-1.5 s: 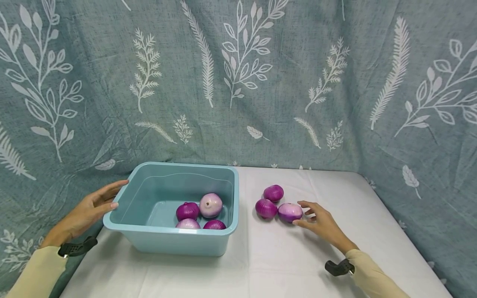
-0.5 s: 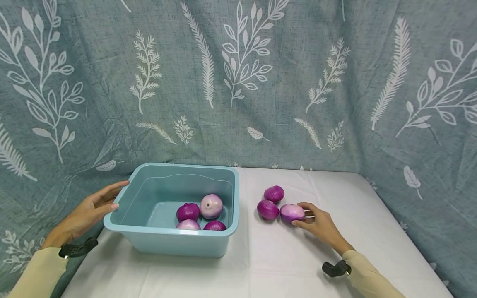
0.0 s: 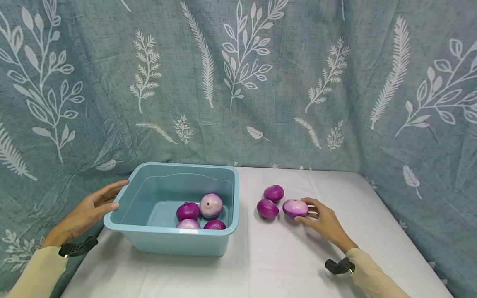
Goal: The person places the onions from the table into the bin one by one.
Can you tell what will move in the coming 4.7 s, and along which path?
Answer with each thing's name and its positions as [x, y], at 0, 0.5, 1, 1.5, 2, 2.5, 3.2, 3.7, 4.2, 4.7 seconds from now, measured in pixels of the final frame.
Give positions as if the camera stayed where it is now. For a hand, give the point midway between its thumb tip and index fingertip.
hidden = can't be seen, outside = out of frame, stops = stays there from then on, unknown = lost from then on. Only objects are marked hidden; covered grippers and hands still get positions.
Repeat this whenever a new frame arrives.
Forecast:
large pale pink and purple onion: [295, 209] [295, 201] [288, 194] [279, 188] [267, 183] [254, 178] [231, 175] [218, 179] [198, 218] [198, 218]
right hand: [301, 207] [302, 200] [295, 194] [286, 187] [277, 183] [264, 178] [242, 175] [229, 179] [235, 179] [259, 183]

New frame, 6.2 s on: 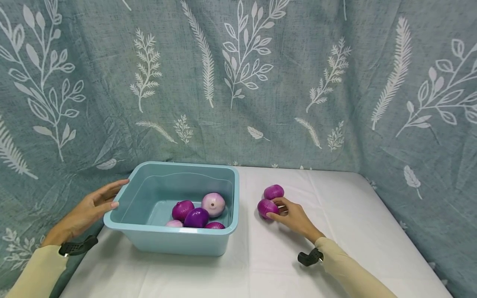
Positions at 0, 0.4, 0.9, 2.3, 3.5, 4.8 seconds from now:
magenta onion: [268, 209] [268, 210] [270, 205] [260, 182] [222, 173] [197, 215]
right hand: [274, 206] [274, 207] [276, 203] [266, 182] [229, 173] [258, 175]

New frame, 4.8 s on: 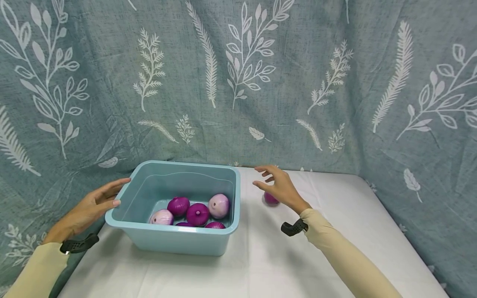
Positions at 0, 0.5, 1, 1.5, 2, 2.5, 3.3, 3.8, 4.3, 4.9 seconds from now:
magenta onion: [272, 198] [272, 198] [272, 198] [275, 195] [275, 195] [277, 192] [271, 184] [263, 181] [256, 178] [246, 176]
right hand: [259, 176] [276, 182] [282, 187] [280, 188] [279, 191] [280, 189] [274, 182] [268, 179] [261, 175] [253, 174]

